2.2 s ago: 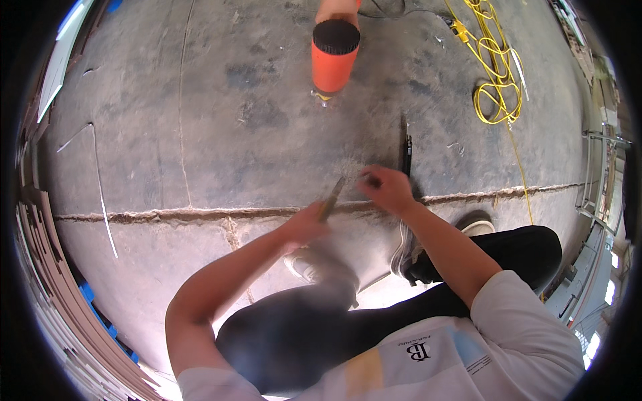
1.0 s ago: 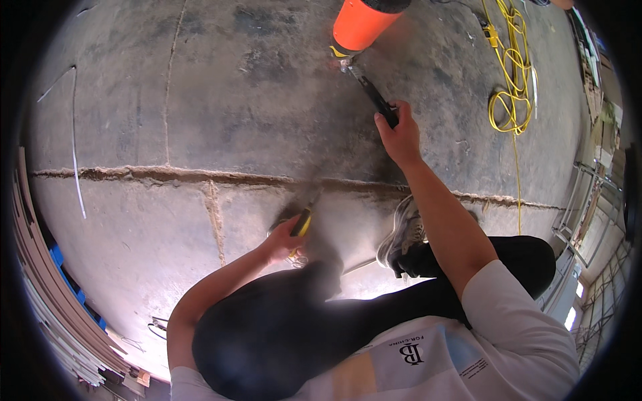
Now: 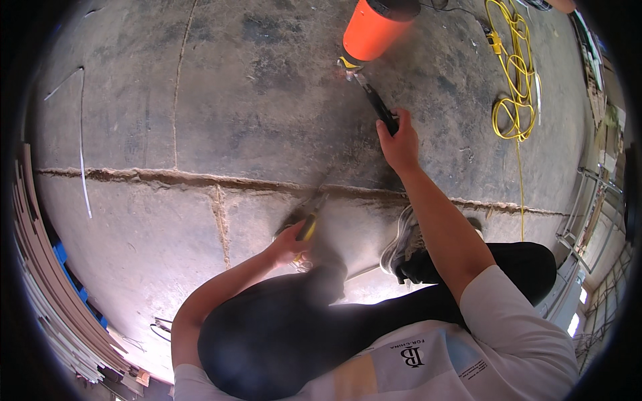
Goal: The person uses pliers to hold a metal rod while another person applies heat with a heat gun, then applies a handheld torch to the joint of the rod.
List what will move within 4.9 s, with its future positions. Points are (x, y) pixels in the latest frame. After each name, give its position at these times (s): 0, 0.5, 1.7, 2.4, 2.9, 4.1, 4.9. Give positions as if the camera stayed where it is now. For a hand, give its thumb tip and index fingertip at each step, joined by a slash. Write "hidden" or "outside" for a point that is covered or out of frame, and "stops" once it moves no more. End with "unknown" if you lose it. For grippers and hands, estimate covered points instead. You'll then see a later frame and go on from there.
yellow and black pliers: (310, 223) (310, 222) (309, 221) (309, 220) (309, 221) (288, 130) (307, 151)
black utility knife: (378, 105) (379, 100) (376, 103) (378, 102) (378, 99) (376, 106) (385, 122)
left hand: (309, 250)/(317, 227) (310, 247)/(317, 225) (309, 248)/(316, 229) (310, 246)/(316, 228) (309, 246)/(315, 226) (284, 159)/(286, 147) (311, 170)/(316, 157)
right hand: (380, 122)/(393, 112) (379, 114)/(392, 105) (378, 115)/(386, 112) (379, 112)/(385, 111) (379, 108)/(385, 108) (376, 119)/(384, 114) (392, 137)/(400, 132)

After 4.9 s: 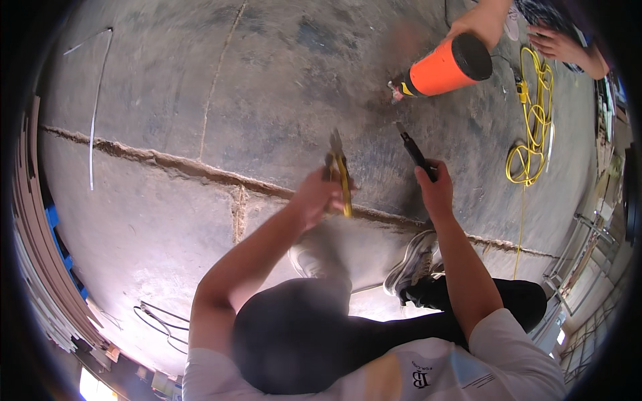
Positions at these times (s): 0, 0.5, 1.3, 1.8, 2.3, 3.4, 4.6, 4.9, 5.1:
yellow and black pliers: (339, 168) (354, 196) (362, 195) (387, 167) (395, 145) (396, 107) (409, 121) (394, 128) (400, 134)
black utility knife: (415, 153) (391, 118) (454, 175) stops
left hand: (341, 188)/(346, 176) (355, 223)/(360, 212) (365, 239)/(372, 220) (385, 206)/(398, 193) (379, 165)/(374, 172) (376, 111)/(372, 117) (393, 157)/(396, 149) (401, 178)/(398, 171) (396, 180)/(391, 177)
right hand: (419, 168)/(426, 164) (391, 129)/(391, 135) (448, 181)/(453, 183) (422, 175)/(419, 173) (400, 164)/(398, 174) (407, 110)/(406, 116) (386, 142)/(377, 138) (371, 150)/(363, 146) (377, 148)/(364, 147)

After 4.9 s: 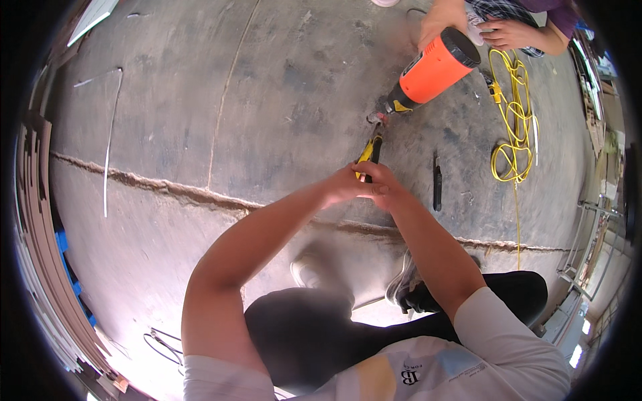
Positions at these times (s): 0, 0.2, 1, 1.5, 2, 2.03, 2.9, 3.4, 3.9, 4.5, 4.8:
yellow and black pliers: (373, 146) (379, 151) (365, 142) (368, 140) (365, 139) (365, 140) (360, 140) (360, 139) (360, 138) (354, 139) (347, 145)
left hand: (383, 188)/(381, 184) (379, 191)/(375, 190) (368, 187)/(350, 171) (369, 179)/(346, 163) (370, 178)/(348, 162) (370, 178)/(349, 162) (370, 175)/(348, 165) (371, 172)/(348, 164) (370, 173)/(347, 163) (365, 172)/(343, 162) (361, 175)/(339, 163)
right hand: (356, 169)/(349, 167) (360, 166)/(351, 168) (354, 158)/(345, 167) (452, 227)/(446, 208) (485, 237)/(480, 218) (484, 238)/(480, 218) (484, 234)/(481, 219) (484, 235)/(480, 219) (484, 234)/(480, 218) (457, 242)/(454, 229) (358, 313)/(363, 315)

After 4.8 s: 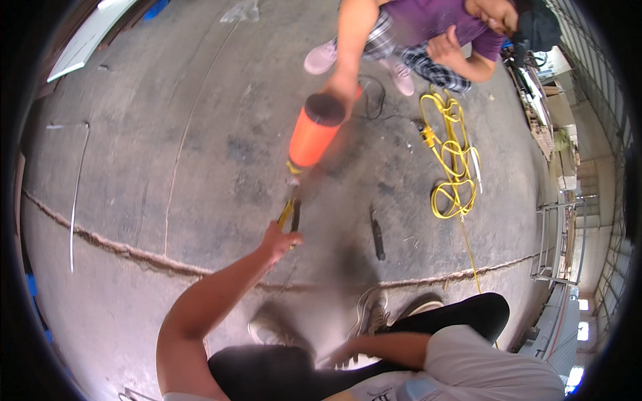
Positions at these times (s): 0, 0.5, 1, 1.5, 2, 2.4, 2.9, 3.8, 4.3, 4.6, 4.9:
yellow and black pliers: (291, 211) (293, 213) (294, 209) (297, 210) (292, 209) (291, 206) (291, 205) (290, 199) (281, 203) stops
left hand: (305, 237)/(285, 227) (301, 242)/(285, 232) (303, 240)/(287, 229) (305, 238)/(289, 229) (303, 238)/(285, 227) (301, 235)/(284, 226) (299, 236)/(284, 227) (296, 234)/(272, 218) (286, 235)/(264, 216) (283, 232)/(260, 212) (283, 232)/(260, 211)
right hand: (324, 364)/(331, 366) (308, 373)/(312, 377) (327, 377)/(328, 379) (350, 321)/(350, 315) (419, 247)/(415, 236) (416, 248)/(412, 239) (427, 247)/(420, 240) (434, 241)/(427, 236) (427, 242)/(421, 235) stops

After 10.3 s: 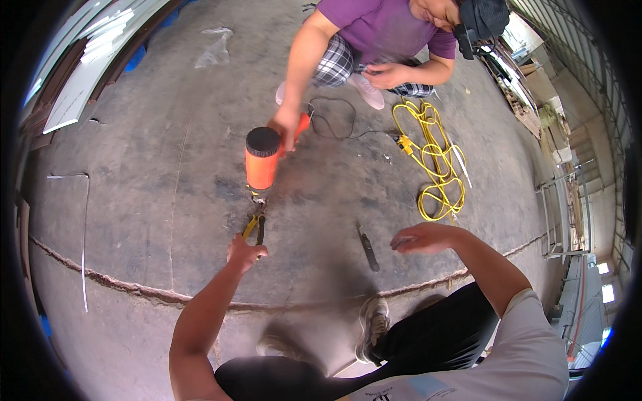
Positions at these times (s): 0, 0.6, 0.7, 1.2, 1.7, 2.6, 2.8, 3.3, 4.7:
right hand: (399, 252)/(392, 246) (398, 250)/(393, 244) (401, 247)/(395, 243) (401, 248)/(396, 245) (410, 245)/(404, 239) stops

